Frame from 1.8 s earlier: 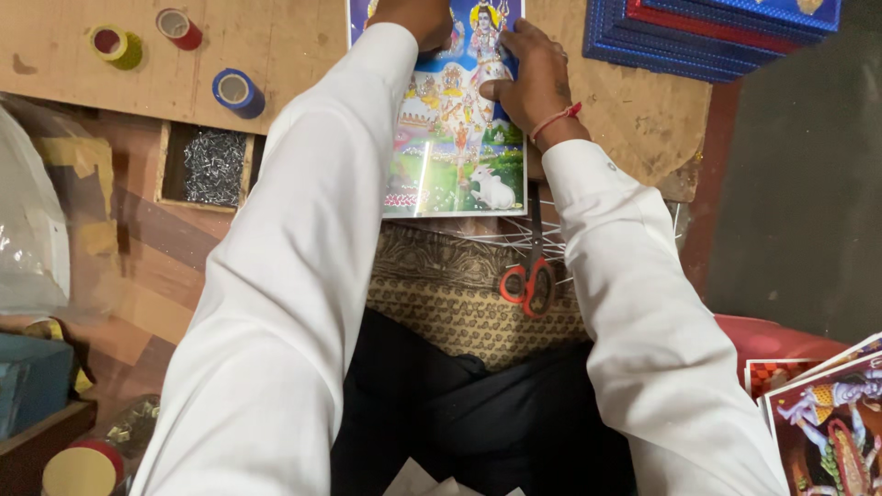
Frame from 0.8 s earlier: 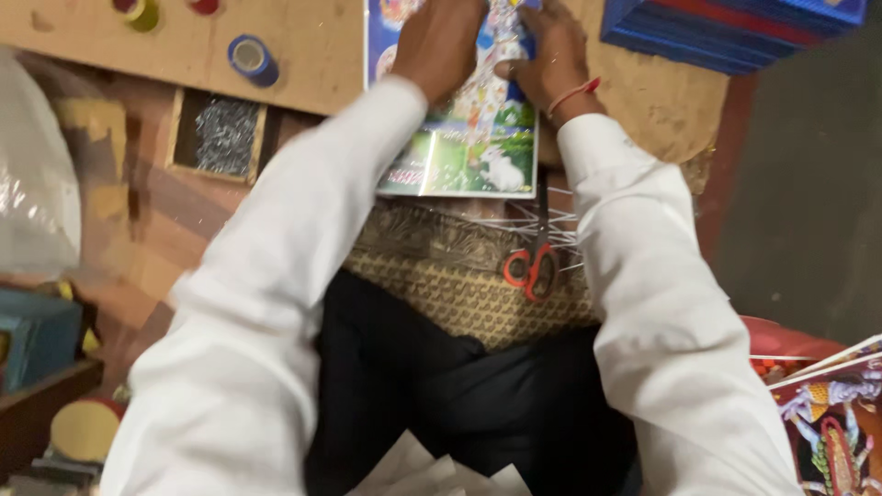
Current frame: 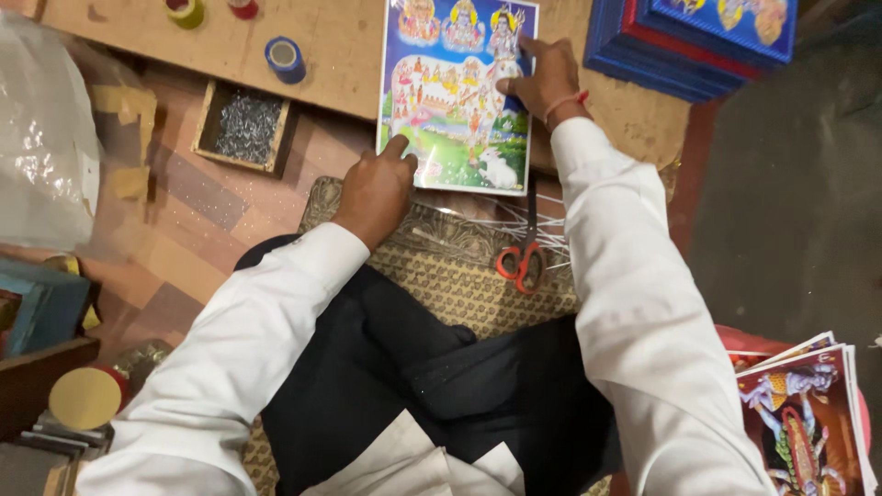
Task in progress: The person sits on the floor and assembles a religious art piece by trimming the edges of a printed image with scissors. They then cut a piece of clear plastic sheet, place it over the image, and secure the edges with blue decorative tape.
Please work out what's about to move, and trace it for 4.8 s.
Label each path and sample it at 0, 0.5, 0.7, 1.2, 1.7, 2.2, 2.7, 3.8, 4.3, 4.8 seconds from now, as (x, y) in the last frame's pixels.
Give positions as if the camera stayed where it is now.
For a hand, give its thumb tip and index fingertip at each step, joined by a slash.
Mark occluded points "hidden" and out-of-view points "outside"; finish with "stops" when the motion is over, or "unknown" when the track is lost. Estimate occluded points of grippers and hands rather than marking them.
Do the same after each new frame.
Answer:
blue decorative tape roll: (285, 59) (285, 59) (285, 59) (286, 59) (341, 95) (468, 245) (475, 253) (463, 249) (361, 211) (358, 196)
left hand: (402, 182)/(407, 172) (405, 185)/(410, 173) (409, 181)/(413, 170) (327, 91)/(288, 58) (347, 121)/(340, 97) (456, 259)/(457, 240) (466, 265)/(466, 251) (470, 272)/(459, 256) (401, 230)/(381, 217) (388, 200)/(365, 182)
right hand: (499, 85)/(522, 39) (512, 201)/(524, 171) (525, 191)/(528, 168) (529, 203)/(538, 198) (460, 272)/(456, 250) (520, 247)/(505, 227) (488, 265)/(489, 238) (480, 248)/(483, 250) (521, 204)/(523, 212) (527, 203)/(528, 210)

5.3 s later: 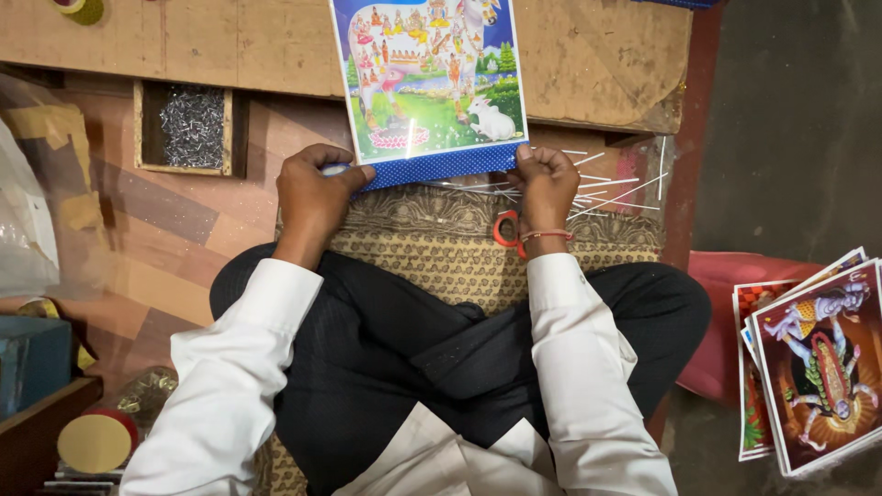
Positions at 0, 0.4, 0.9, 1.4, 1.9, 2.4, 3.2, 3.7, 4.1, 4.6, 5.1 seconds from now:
blue decorative tape roll: (338, 172) (337, 171) (339, 171) (345, 167) (343, 165) (354, 179) (362, 175) (369, 171) (375, 176) (376, 167) (375, 163)
left hand: (368, 171)/(348, 163) (369, 171)/(351, 162) (372, 170)/(354, 161) (371, 166)/(354, 156) (372, 164)/(358, 158) (376, 161)/(374, 158) (382, 156)/(380, 152) (388, 153)/(386, 150) (392, 155)/(388, 150) (386, 162)/(370, 129) (386, 174)/(391, 127)
right hand: (524, 147)/(526, 156) (526, 143)/(527, 151) (527, 140)/(527, 152) (529, 139)/(540, 126) (527, 139)/(536, 128) (541, 136)/(541, 119) (443, 190)/(429, 150) (491, 143)/(518, 119) (413, 147)/(459, 94) (418, 152)/(458, 97) (460, 149)/(465, 103)

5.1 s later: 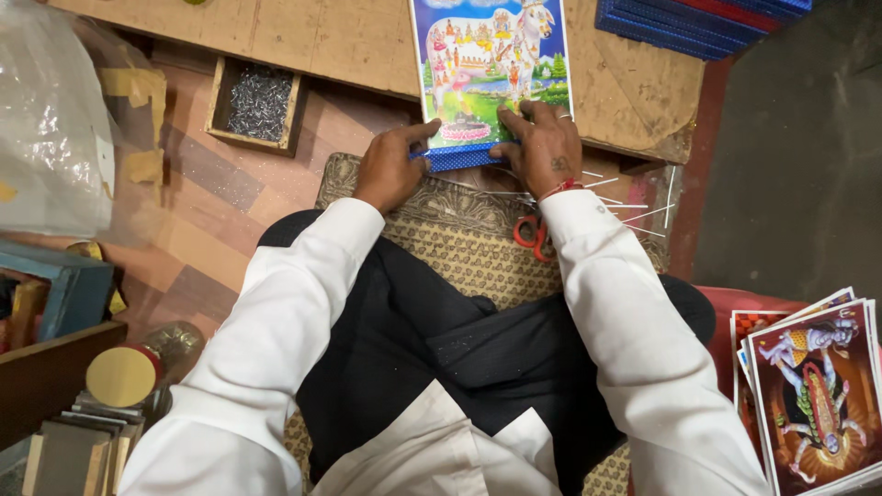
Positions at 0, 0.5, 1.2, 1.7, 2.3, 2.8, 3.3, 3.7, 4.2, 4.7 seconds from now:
colorful cow deity picture board: (491, 55) (491, 55) (491, 55) (491, 55) (491, 55) (491, 55) (491, 55) (491, 55) (495, 52) (594, 113)
blue decorative tape roll: (418, 153) (419, 150) (412, 155) (412, 158) (412, 158) (412, 158) (409, 166) (380, 122) (338, 60) (338, 60)
orange-handled scissors: (533, 220) (533, 220) (538, 213) (442, 263) (437, 245) (438, 243) (459, 252) (473, 245) (486, 259) (486, 259)
left hand: (425, 164)/(436, 123) (426, 159)/(433, 122) (420, 149)/(432, 121) (420, 149)/(432, 120) (423, 150)/(430, 122) (421, 151)/(430, 121) (416, 147)/(421, 118) (350, 55)/outside (443, 108)/(441, 119) (553, 184)/(547, 180)
right hand: (493, 151)/(503, 111) (560, 146)/(543, 115) (540, 218)/(544, 216) (457, 276)/(438, 277) (441, 259)/(433, 249) (440, 260)/(436, 241) (460, 278)/(462, 249) (487, 256)/(486, 228) (456, 190)/(452, 175) (592, 177)/(589, 169)

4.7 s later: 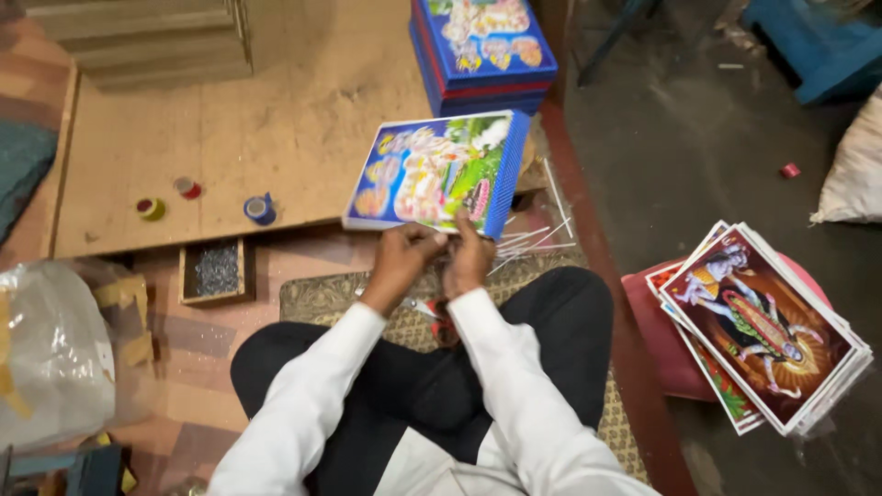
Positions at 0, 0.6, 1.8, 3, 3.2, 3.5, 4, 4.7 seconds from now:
colorful cow deity picture board: (436, 172) (444, 351) (417, 386) (442, 400) (443, 387) (444, 370) (438, 362) (453, 341)
left hand: (437, 228)/(436, 228) (387, 304)/(384, 297) (330, 320)/(348, 334) (360, 343)/(347, 331) (365, 328)/(351, 320) (367, 326)/(381, 307) (431, 307)/(417, 296) (384, 350)/(381, 330)
right hand: (464, 213)/(462, 209) (516, 268)/(518, 256) (469, 307)/(444, 288) (467, 318)/(458, 295) (538, 286)/(531, 270) (543, 268)/(530, 260) (543, 258)/(534, 248) (522, 291)/(521, 278)

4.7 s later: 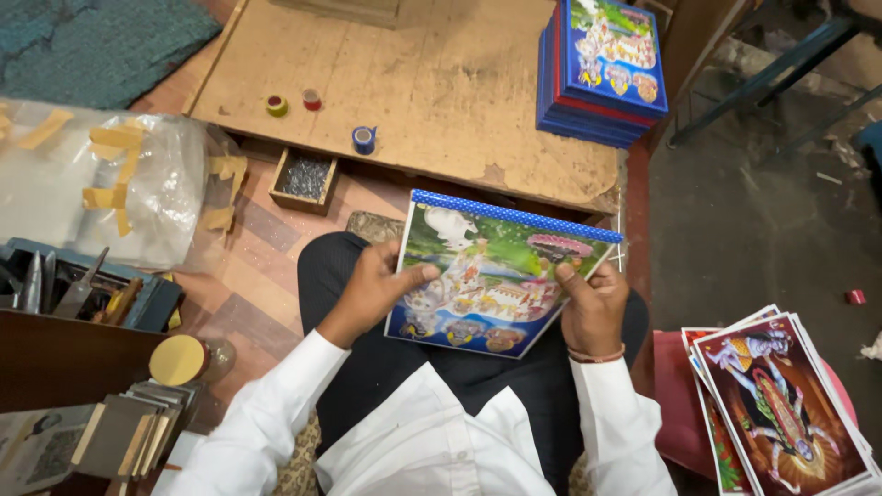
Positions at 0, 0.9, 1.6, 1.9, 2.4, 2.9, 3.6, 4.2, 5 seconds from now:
colorful cow deity picture board: (492, 281) (488, 268) (493, 168) (475, 162) (469, 137) (461, 131) stops
blue decorative tape roll: (364, 139) (364, 139) (364, 139) (364, 139) (364, 139) (364, 139) (368, 135) (465, 211) (393, 211)
left hand: (431, 270)/(433, 255) (429, 309)/(436, 305) (428, 207)/(428, 196) (437, 152)/(441, 155) (412, 196)/(417, 199) (413, 192)/(411, 187) (370, 150)/(363, 132) (462, 225)/(462, 215) (417, 221)/(394, 224)
right hand: (563, 267)/(565, 256) (582, 256)/(581, 229) (541, 263)/(548, 234) (543, 232)/(536, 226) (522, 196)/(515, 204) (511, 193)/(507, 196) (530, 208)/(536, 203) (481, 215)/(478, 205) (513, 213)/(516, 217)

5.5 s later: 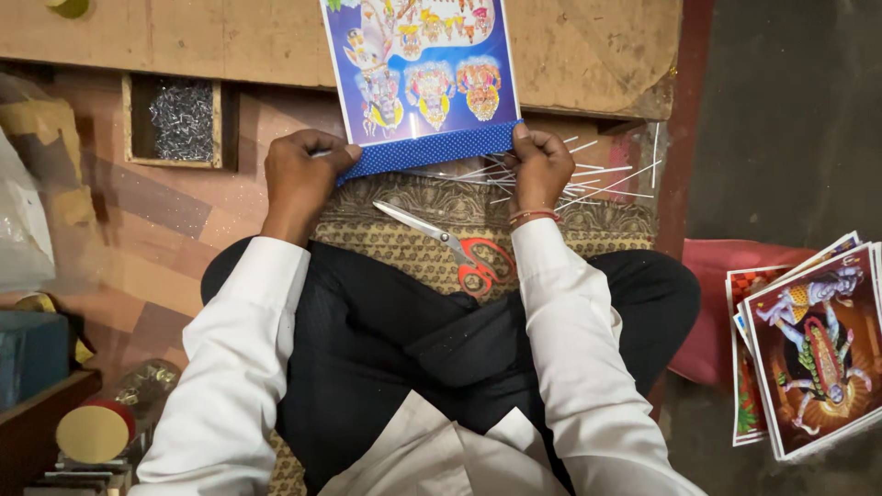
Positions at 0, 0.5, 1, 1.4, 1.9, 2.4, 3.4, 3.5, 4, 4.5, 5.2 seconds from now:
blue decorative tape roll: (325, 158) (328, 155) (331, 154) (337, 153) (334, 153) (337, 151) (363, 165) (364, 163) (363, 164) (372, 160) (370, 154)
left hand: (354, 151)/(341, 151) (357, 151)/(343, 152) (359, 149)/(346, 151) (362, 145)/(349, 150) (362, 147)/(350, 151) (362, 144)/(349, 151) (375, 144)/(374, 141) (376, 143)/(374, 140) (374, 146)/(375, 145) (381, 148)/(367, 125) (374, 146)/(381, 105)
right hand: (522, 127)/(521, 137) (522, 123)/(521, 133) (523, 123)/(522, 133) (525, 120)/(527, 133) (525, 120)/(526, 134) (525, 120)/(525, 135) (418, 178)/(402, 147) (409, 185)/(390, 148) (512, 148)/(519, 110) (465, 269)/(473, 248) (454, 273)/(461, 262)

